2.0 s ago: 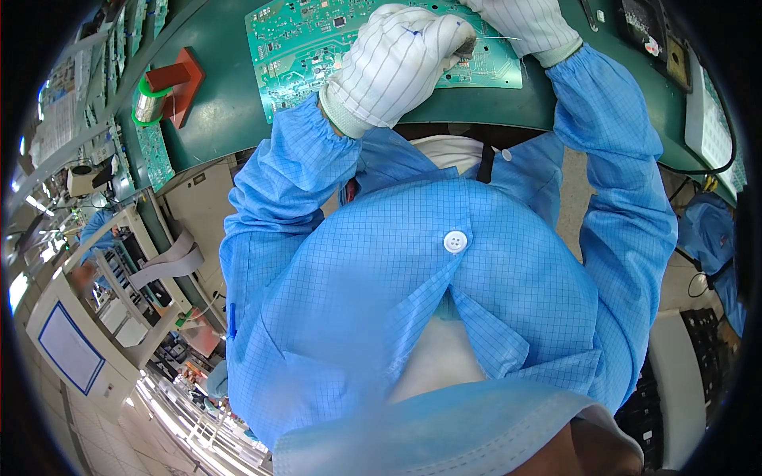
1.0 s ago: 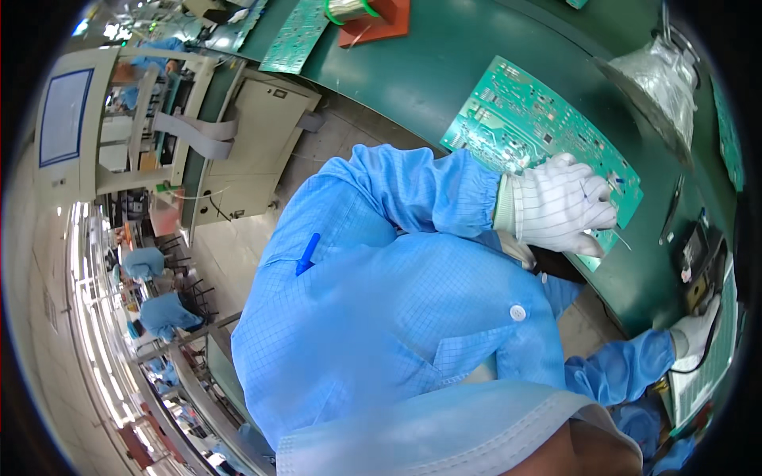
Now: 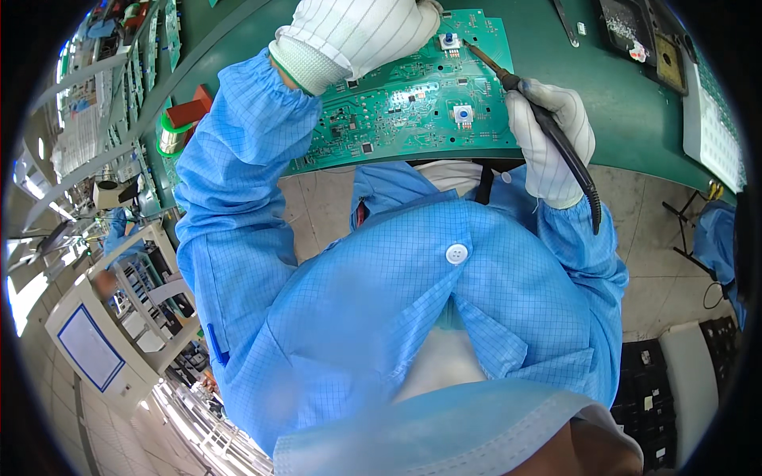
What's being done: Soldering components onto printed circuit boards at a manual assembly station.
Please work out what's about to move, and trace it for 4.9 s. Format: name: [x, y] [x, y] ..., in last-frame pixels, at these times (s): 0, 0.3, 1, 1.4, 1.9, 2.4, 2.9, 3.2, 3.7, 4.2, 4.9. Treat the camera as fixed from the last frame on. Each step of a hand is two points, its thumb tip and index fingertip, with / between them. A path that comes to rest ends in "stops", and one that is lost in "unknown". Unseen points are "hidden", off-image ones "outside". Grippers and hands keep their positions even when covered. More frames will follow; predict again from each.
black soldering iron: [536, 109] [531, 108] [526, 106] [525, 108] [476, 133] [410, 135] [405, 134] [409, 133] [405, 138] [493, 107] [532, 83]
thin silver solder wire: [446, 13] [447, 14] hidden hidden [418, 19] [425, 38] [430, 38] [434, 39] [451, 6] [438, 23] [417, 50]
left hand: [424, 4]/outside [422, 6]/outside [440, 15]/[414, 7] [456, 30]/[407, 29] [397, 23]/[387, 22] [404, 35]/[387, 33] [410, 37]/[394, 34] [415, 38]/[398, 34] [465, 25]/[412, 15] [403, 26]/[395, 15] [402, 55]/[389, 52]
right hand: [508, 105]/[518, 88] [502, 99]/[519, 85] [501, 99]/[520, 85] [503, 103]/[521, 89] [497, 110]/[504, 102] [448, 101]/[445, 85] [450, 105]/[442, 82] [451, 102]/[445, 85] [441, 105]/[441, 93] [510, 95]/[514, 78] [539, 87]/[543, 69]

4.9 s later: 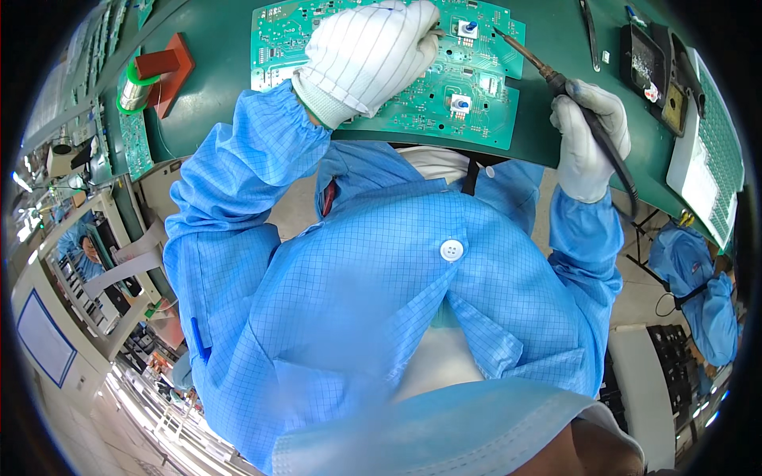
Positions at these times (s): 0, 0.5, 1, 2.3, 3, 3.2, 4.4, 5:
black soldering iron: [577, 105] [567, 105] [559, 107] [548, 116] [531, 116] [532, 117] [564, 115] [565, 106]
left hand: [428, 34]/[415, 27] [426, 35]/[420, 23] [420, 35]/[414, 25] [417, 51]/[414, 37] [416, 54]/[417, 35] [417, 55]/[417, 36] [418, 54]/[419, 38] [425, 47]/[429, 34]
right hand: [556, 100]/[566, 86] [551, 111]/[547, 92] [547, 117]/[543, 96] [531, 130]/[529, 109] [519, 135]/[511, 112] [521, 134]/[513, 110] [550, 128]/[550, 106] [567, 112]/[556, 85]

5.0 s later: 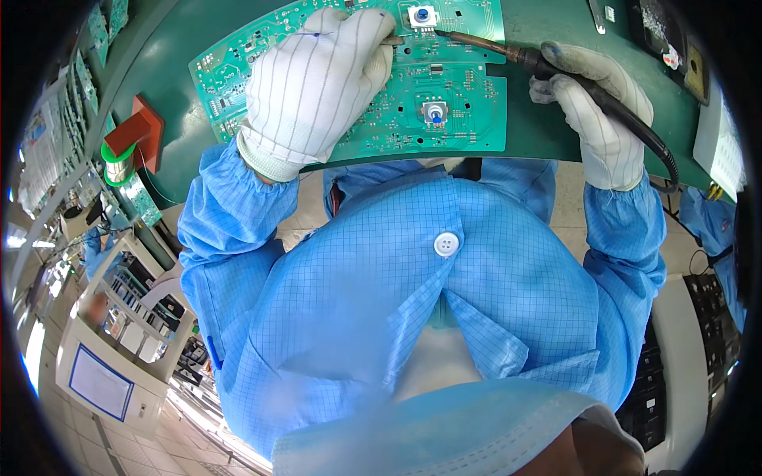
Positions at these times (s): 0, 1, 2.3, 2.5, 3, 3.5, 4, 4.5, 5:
black soldering iron: [566, 79] [545, 126] [531, 120] [531, 120] [531, 121] [547, 126] [468, 147] [464, 133] [465, 133]
thin silver solder wire: [408, 36] [274, 160] [297, 161] [295, 165] [298, 164] [340, 103] [401, 32] stops
left hand: [382, 43]/[382, 28] [377, 1]/outside [428, 7]/outside [412, 20]/[402, 6] [421, 27]/[360, 11] [386, 26]/[377, 4] [376, 29]/[359, 28] [384, 34]/[367, 26] [384, 46]/[372, 29]
right hand: [568, 86]/[551, 54] [517, 114]/[537, 102] [501, 108]/[517, 93] unknown

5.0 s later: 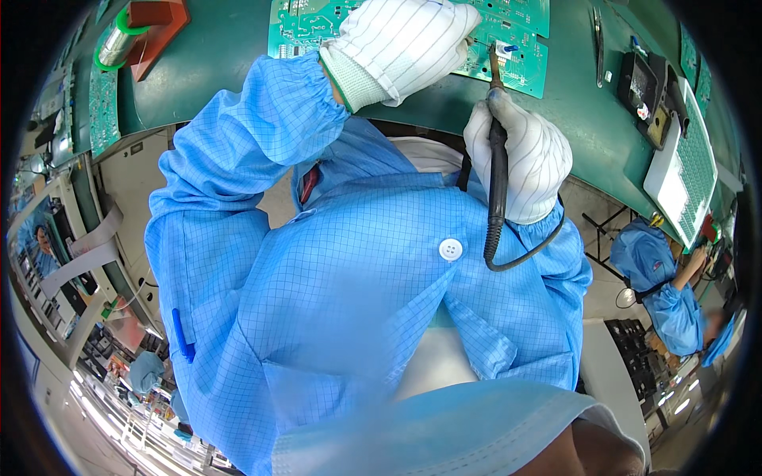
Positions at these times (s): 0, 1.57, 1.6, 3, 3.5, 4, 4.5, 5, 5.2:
black soldering iron: [498, 133] [567, 124] [569, 120] [558, 127] [550, 136] [542, 142] [543, 142] [538, 141] [536, 140]
thin silver solder wire: [479, 43] [485, 17] [484, 17] [457, 52] [449, 56] stops
left hand: [454, 44]/[455, 27] [492, 41]/[429, 13] [490, 42]/[432, 13] [430, 42]/[421, 33] [421, 45]/[429, 34] [422, 49]/[427, 38] stops
right hand: [485, 107]/[495, 89] [546, 110]/[562, 102] [550, 108]/[566, 99] [540, 135]/[542, 115] [529, 144]/[537, 129] [524, 148]/[529, 131] [522, 152]/[527, 132] [519, 151]/[523, 131] [516, 151]/[519, 133]

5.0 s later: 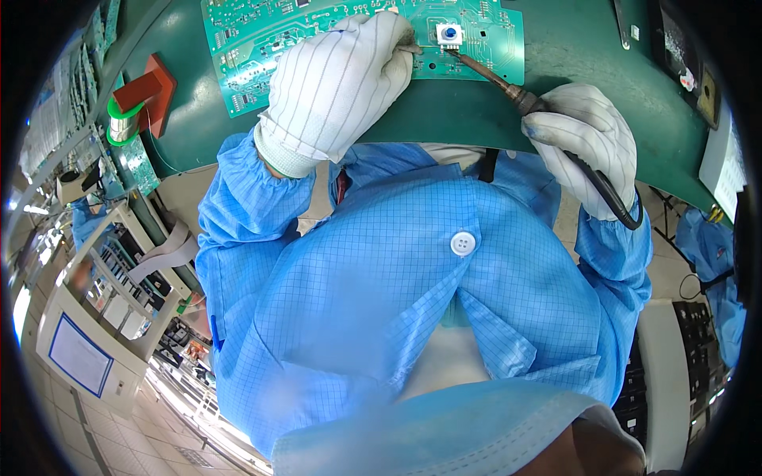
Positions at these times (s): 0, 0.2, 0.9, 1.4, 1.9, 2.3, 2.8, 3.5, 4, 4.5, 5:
black soldering iron: [551, 126] [548, 125] [539, 128] [547, 137] [623, 129] [700, 115] [638, 133] [666, 95] [664, 93] [663, 88] [630, 108]
thin silver solder wire: [430, 46] [429, 47] [428, 48] [435, 49] [470, 42] [506, 49] [373, 61] [284, 89] [286, 93] [284, 98] [291, 96]
left hand: [397, 47]/[397, 36] [398, 48]/[398, 36] [399, 56]/[392, 46] [402, 58]/[394, 44] [434, 58]/[432, 40] [472, 45]/[480, 21] outside outside outside outside outside
right hand: [534, 139]/[526, 120] [531, 139]/[522, 122] [528, 139]/[516, 121] [533, 143]/[524, 125] [618, 121]/[629, 106] [686, 110]/[696, 101] [634, 117]/[649, 111] [665, 93]/[671, 80] [666, 91]/[674, 79] [664, 90]/[674, 82] [637, 101]/[635, 86]

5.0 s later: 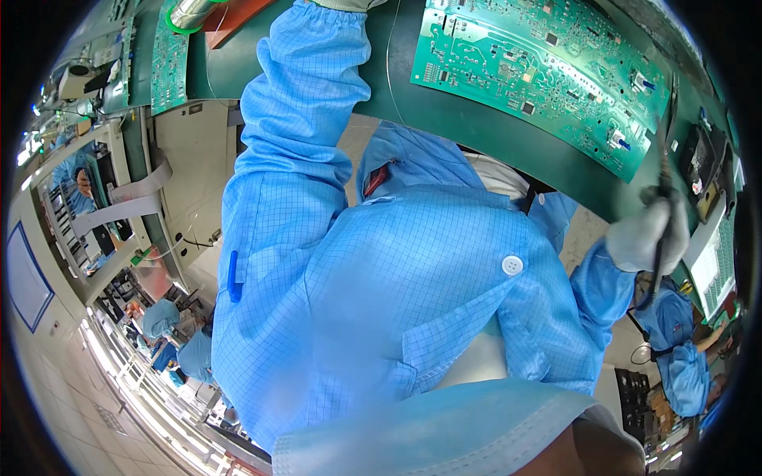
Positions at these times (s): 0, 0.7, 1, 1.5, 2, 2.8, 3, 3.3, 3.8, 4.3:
large green and cream circuit board panel: [548, 64] [548, 64] [548, 64] [577, 82] [578, 80] [563, 116] [557, 123] [554, 125] [555, 131] [612, 182]
black soldering iron: [664, 196] [528, 157] [570, 173] [725, 265] [728, 198] [734, 207] stops
thin silver solder wire: [388, 71] [395, 60] [395, 51] [392, 34] [392, 32] [412, 112] [409, 110] [404, 114] [401, 117] [392, 112]
left hand: outside outside outside outside outside [453, 45]/[451, 10] [464, 37]/[465, 5] [463, 38]/[462, 2] [476, 48]/[461, 2] [435, 2]/outside
right hand: [658, 191]/[660, 179] [520, 143]/[527, 132] [547, 156]/[563, 150] [726, 279]/[729, 265] [725, 214]/[725, 202] [649, 175]/[655, 157] [646, 177]/[652, 160] [642, 178]/[653, 164] [641, 180]/[656, 168] [702, 283]/[721, 284]

